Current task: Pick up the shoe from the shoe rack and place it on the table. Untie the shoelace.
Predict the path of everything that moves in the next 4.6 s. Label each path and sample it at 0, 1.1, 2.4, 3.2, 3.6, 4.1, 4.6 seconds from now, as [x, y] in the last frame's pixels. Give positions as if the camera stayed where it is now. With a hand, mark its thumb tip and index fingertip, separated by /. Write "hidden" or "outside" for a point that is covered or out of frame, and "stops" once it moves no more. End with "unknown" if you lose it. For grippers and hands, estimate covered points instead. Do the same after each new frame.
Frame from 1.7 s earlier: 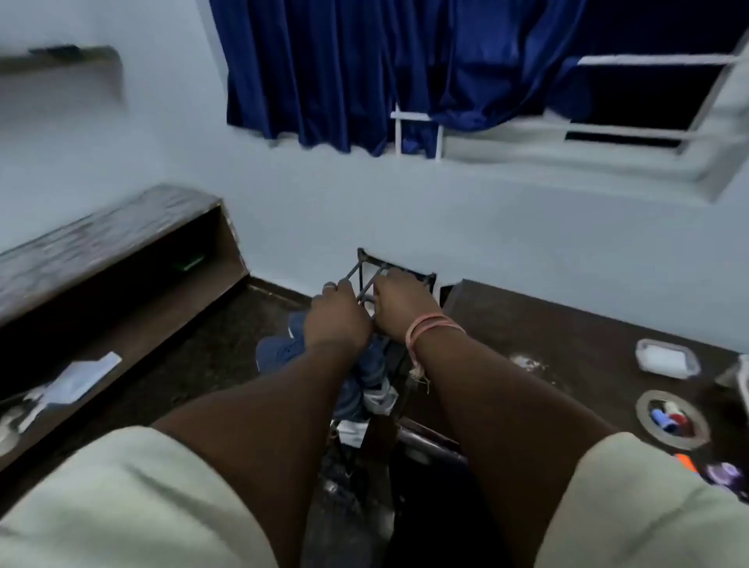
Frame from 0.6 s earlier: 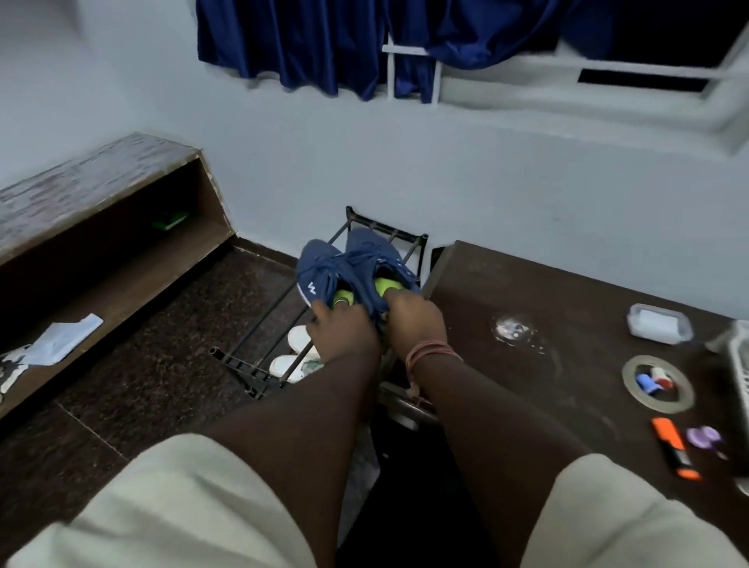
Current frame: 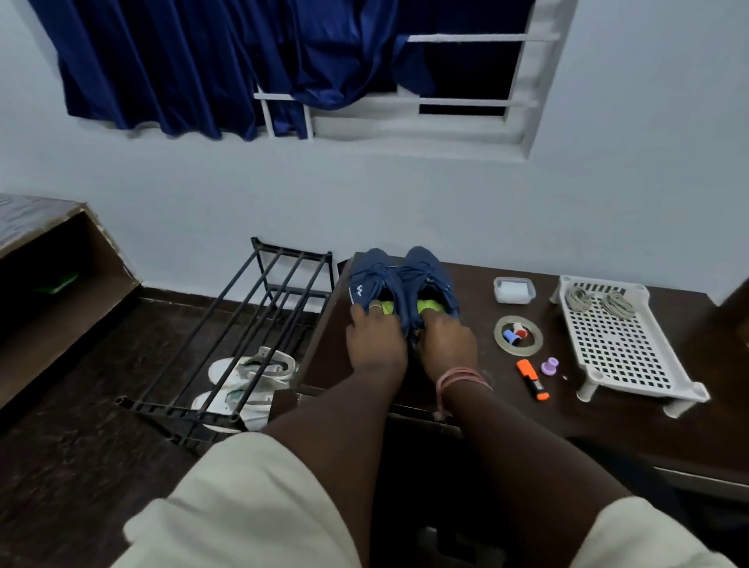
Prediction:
blue sneaker with green insole: [374, 290] [405, 283] stops
blue sneaker with green insole: [428, 288] [447, 337] stops
blue shoelace: [421, 272] [444, 311] [437, 310] [432, 317] [447, 313] stops
left hand: [391, 328]/[389, 326] [425, 312]/[423, 314] [425, 318]/[410, 299] [399, 310]/[400, 290] [432, 317]/[428, 322] [432, 317]/[435, 324] [431, 316]/[438, 316]
right hand: [423, 329]/[424, 325] [459, 314]/[472, 322] [448, 326]/[456, 325] [455, 319]/[465, 331] [462, 318]/[464, 326] [452, 327]/[454, 328] [447, 315]/[448, 324]

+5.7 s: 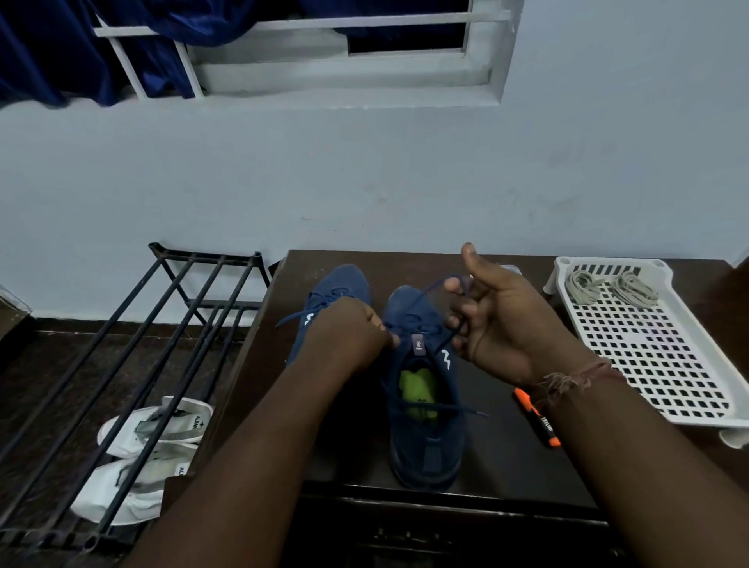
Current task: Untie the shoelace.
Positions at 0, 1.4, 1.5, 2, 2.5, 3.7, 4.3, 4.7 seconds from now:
blue shoelace: [433, 314] [376, 267] [374, 258] [413, 335] [441, 348] [401, 320] [418, 318] [409, 284]
left hand: [397, 337]/[378, 343] [372, 244]/[349, 201] [395, 285]/[365, 238] [370, 369]/[381, 336] [440, 350]/[425, 351] [376, 271]/[391, 277] [414, 271]/[410, 297] [403, 282]/[413, 256]
right hand: [465, 243]/[447, 288] [423, 360]/[444, 352] [426, 367]/[443, 353] [466, 378]/[469, 367] [454, 367]/[457, 368] [445, 375]/[457, 373] [447, 372]/[456, 369] [417, 382]/[433, 335]

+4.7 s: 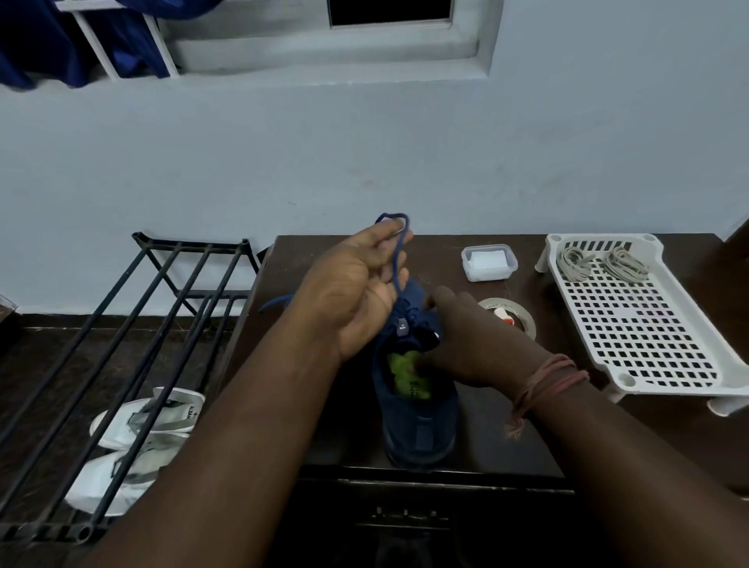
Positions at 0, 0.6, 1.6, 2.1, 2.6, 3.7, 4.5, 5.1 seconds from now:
blue shoelace: [398, 263] [390, 317] [404, 311] [397, 297] [412, 321] [399, 322] [426, 304] [472, 277]
left hand: [391, 261]/[402, 235] [383, 334]/[384, 329] [371, 332]/[374, 326] [366, 326]/[373, 324] [401, 324]/[393, 329] [386, 293]/[385, 280] [371, 318]/[373, 324] [374, 322]/[374, 329]
right hand: [408, 362]/[424, 315] [398, 349]/[393, 313] [398, 269]/[409, 307] [429, 230]/[404, 267] [414, 304]/[438, 324] [418, 340]/[423, 329] [433, 224]/[443, 279] [531, 158]/[544, 217]

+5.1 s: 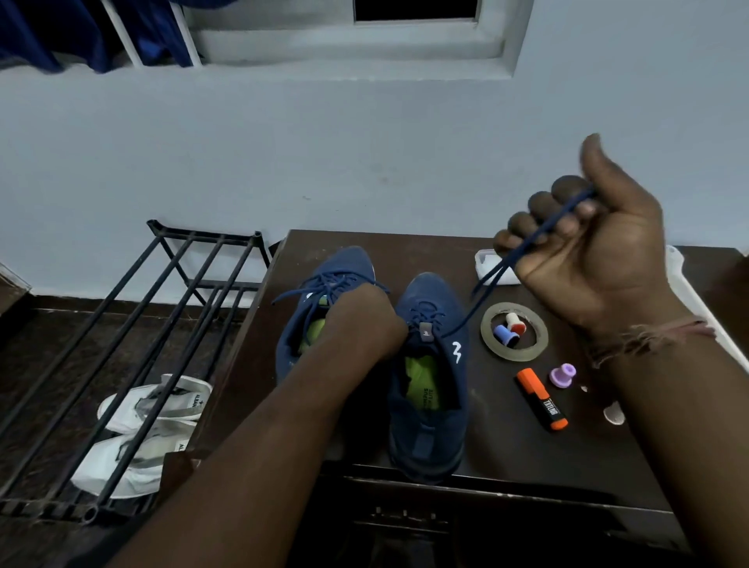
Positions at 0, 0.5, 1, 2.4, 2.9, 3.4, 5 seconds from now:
blue sneaker with green insole: [428, 375] [419, 370] [415, 368] [424, 375] [421, 372] [419, 371] hidden
blue shoelace: [491, 279] [409, 317] [409, 317] [442, 322] [433, 316] [433, 286] [394, 315]
left hand: [386, 320]/[385, 328] [389, 327]/[374, 329] [360, 322]/[363, 322] [428, 318]/[416, 325] [433, 328]/[426, 310] [407, 250]/[421, 255] unknown
right hand: [559, 160]/[569, 221] [416, 349]/[433, 345] [458, 331]/[456, 340] [452, 339]/[450, 335] [448, 340]/[449, 345] [448, 345]/[452, 342] [391, 292]/[407, 316]

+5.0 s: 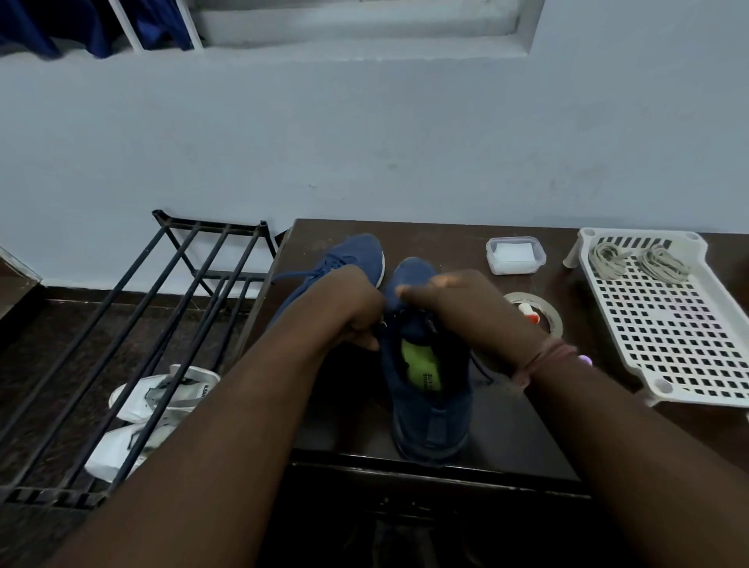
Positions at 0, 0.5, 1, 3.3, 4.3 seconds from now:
blue shoelace: [405, 307] [443, 280] [448, 279] [427, 306] [418, 308]
right hand: [400, 282]/[418, 308] [493, 181]/[483, 246] [473, 194]/[478, 246] [455, 328]/[469, 332] [446, 321]/[447, 307]

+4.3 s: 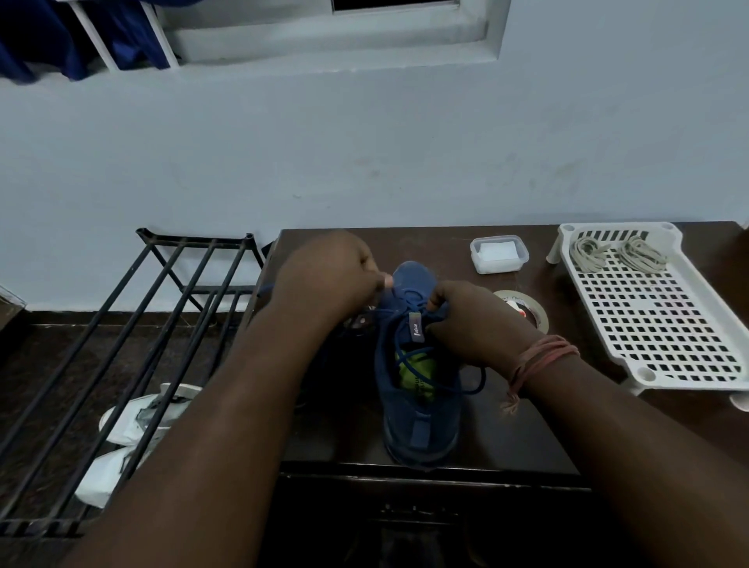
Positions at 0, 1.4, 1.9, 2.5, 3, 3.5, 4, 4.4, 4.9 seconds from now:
blue shoelace: [403, 312] [431, 293] [440, 295] [426, 302] [467, 279] [426, 298] [450, 298] [417, 304] [424, 313]
left hand: [392, 283]/[368, 294] [366, 300]/[364, 305] [380, 312]/[387, 301] [367, 270]/[384, 266] [430, 299]/[406, 317] [415, 317]/[406, 327] [395, 304]/[396, 303] [392, 303]/[388, 305] [395, 318]/[423, 308]
right hand: [431, 323]/[433, 308] [459, 198]/[441, 284] [449, 248]/[456, 282] [475, 257]/[471, 269] [482, 189]/[500, 225] [429, 290]/[464, 286] [461, 257]/[475, 251] [418, 321]/[448, 276] [457, 322]/[466, 334]

